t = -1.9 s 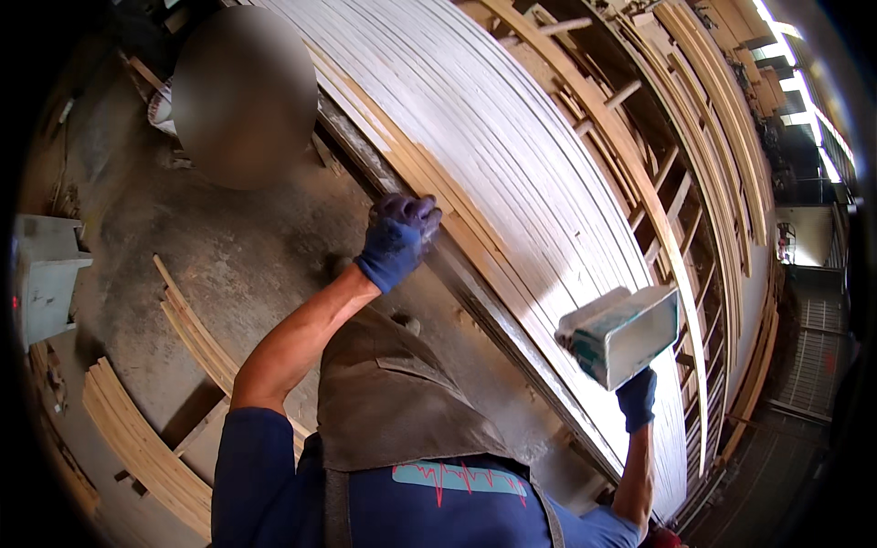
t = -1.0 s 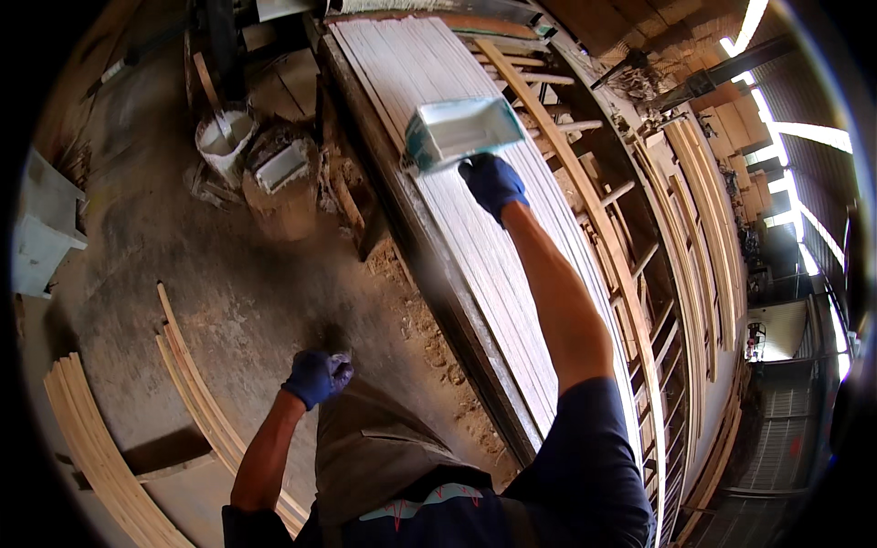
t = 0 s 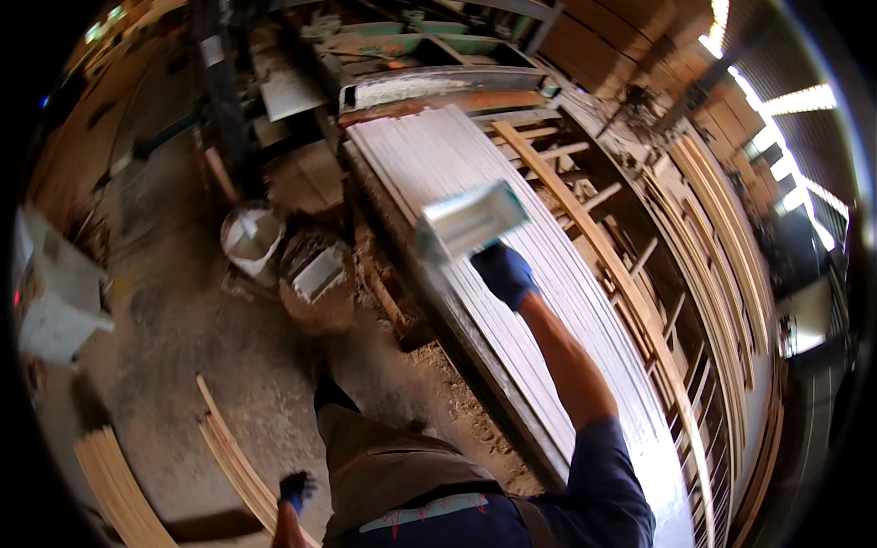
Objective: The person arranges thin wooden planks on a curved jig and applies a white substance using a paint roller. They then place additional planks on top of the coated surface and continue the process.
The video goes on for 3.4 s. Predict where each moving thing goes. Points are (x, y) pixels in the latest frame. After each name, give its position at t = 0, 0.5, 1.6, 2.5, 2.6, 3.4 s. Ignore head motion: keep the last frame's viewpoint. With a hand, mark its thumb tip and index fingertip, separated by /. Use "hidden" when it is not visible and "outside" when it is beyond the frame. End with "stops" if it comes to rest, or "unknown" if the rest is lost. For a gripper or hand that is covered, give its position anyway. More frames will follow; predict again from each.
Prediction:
teal glue roller with box hopper: (470, 221) (310, 240) (305, 219) hidden hidden hidden
long bare wooden plank: (603, 247) (603, 247) (603, 247) (631, 220) (625, 226) (661, 210)
bundle of glue-coated wooden planks: (569, 260) (569, 260) (569, 260) (569, 260) (569, 260) (558, 299)
left hand: (304, 470)/(311, 473) (240, 436)/(250, 438) (258, 441)/(266, 448) (305, 399)/(304, 400) (302, 399)/(302, 400) (251, 288)/(255, 299)
right hand: (477, 257)/(483, 256) (319, 268)/(321, 270) (306, 254)/(313, 257) (586, 240)/(599, 225) (589, 243)/(604, 223) (570, 273)/(557, 274)

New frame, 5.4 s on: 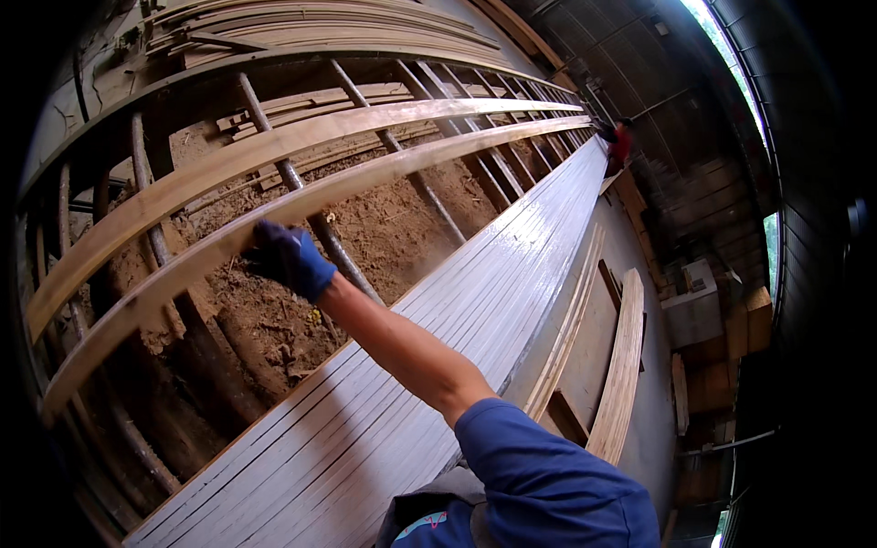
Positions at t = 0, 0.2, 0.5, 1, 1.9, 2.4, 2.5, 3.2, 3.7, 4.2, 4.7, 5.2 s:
bundle of glue-coated wooden planks: (295, 208) (281, 199) (299, 218) (212, 282) (192, 240) (208, 130) stops
bundle of glue-coated wooden planks: (397, 336) (397, 336) (397, 336) (397, 336) (236, 481) (316, 358) (335, 299) (224, 350) (204, 260) (225, 301) (210, 304) (187, 289)
bundle of glue-coated wooden planks: (418, 404) (418, 404) (418, 404) (418, 404) (418, 404) (418, 404) (418, 404) (418, 404) (418, 404) (418, 404) (418, 404) (281, 522)
right hand: (263, 221)/(252, 231) (257, 211)/(250, 220) (283, 248)/(276, 253) (302, 292)/(303, 284) (298, 233)/(289, 232) (343, 304)/(312, 293) (368, 367)/(345, 351) (337, 317)/(323, 307) (299, 203)/(283, 219) (316, 292)/(309, 287) (329, 267)/(325, 278) (327, 254)/(323, 265)

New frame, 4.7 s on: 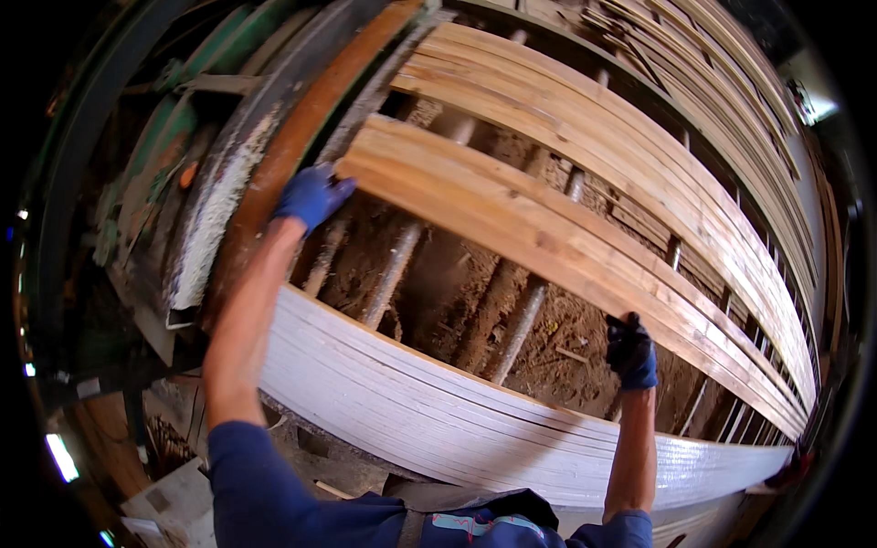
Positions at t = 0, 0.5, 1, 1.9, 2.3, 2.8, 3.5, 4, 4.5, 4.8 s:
bundle of glue-coated wooden planks: (575, 247) (536, 210) (591, 194) stops
bundle of glue-coated wooden planks: (486, 418) (425, 376) (480, 392) (536, 324) (547, 279) (563, 238) (540, 310) (524, 299) (533, 280) (532, 286)
bundle of glue-coated wooden planks: (466, 466) (466, 466) (466, 466) (466, 466) (466, 466) (466, 466) (466, 466) (466, 466) (466, 466) (411, 446)
left hand: (354, 182)/(334, 176) (245, 258)/(227, 246) (237, 237)/(248, 233) (308, 162)/(324, 164) (284, 160)/(313, 162) (326, 140)/(328, 123) (295, 246)/(290, 236) (297, 262)/(293, 249) (321, 252)/(301, 235) (242, 300)/(227, 283)
right hand: (634, 319)/(625, 321) (634, 309)/(624, 312) (675, 324)/(653, 307) (556, 401)/(565, 383) (633, 351)/(627, 342) (623, 296)/(638, 285) (616, 391)/(602, 375) (601, 388)/(591, 375) (594, 380)/(589, 376) (584, 403)/(577, 402)

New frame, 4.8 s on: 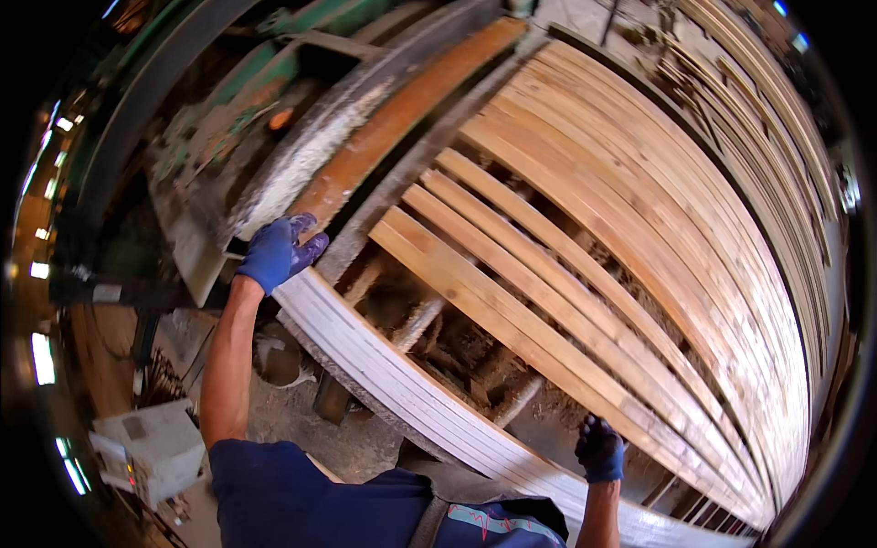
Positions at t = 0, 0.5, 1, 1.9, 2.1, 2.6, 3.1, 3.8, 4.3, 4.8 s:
bundle of glue-coated wooden planks: (575, 308) (594, 300) (601, 309) stops
bundle of glue-coated wooden planks: (445, 425) (457, 419) (464, 415) (559, 399) (544, 375) (531, 357) (513, 384) (515, 380) (512, 386) (523, 385)
left hand: (324, 239)/(310, 221) (282, 254)/(293, 245) (295, 253)/(315, 249) (355, 207)/(375, 205) (355, 206)/(371, 203) (355, 216)/(369, 216) (350, 270)/(350, 257) (360, 287)/(352, 273) (350, 303)/(332, 288) (435, 217)/(414, 182)
right hand: (606, 421)/(600, 419) (630, 388)/(626, 378) (654, 340)/(675, 318) (558, 447)/(566, 438) (565, 443)/(565, 436) (609, 439)/(606, 421) (558, 444)/(579, 443) (545, 462)/(562, 455) (567, 468)/(559, 461) (570, 458)/(551, 459)

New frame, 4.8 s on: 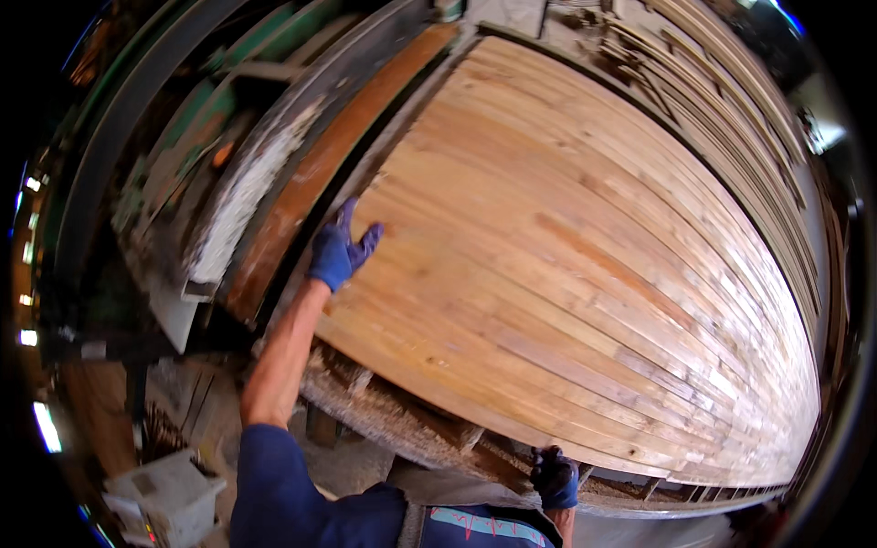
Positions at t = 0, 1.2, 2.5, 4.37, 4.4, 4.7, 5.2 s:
bundle of glue-coated wooden planks: (510, 381) (508, 382) hidden (564, 392) (552, 378) (473, 347) (520, 374)
left hand: (378, 229)/(353, 198) (365, 486)/(349, 476) (415, 542)/(435, 540) (207, 406)/(206, 398) (227, 422)/(229, 417) (305, 489)/(308, 488) (288, 493)/(296, 492)
right hand: (564, 447)/(545, 451) (516, 415)/(520, 407) (247, 249)/(247, 229) (542, 398)/(555, 394) (535, 388)/(547, 383) (503, 386)/(518, 383) (474, 397)/(477, 391)

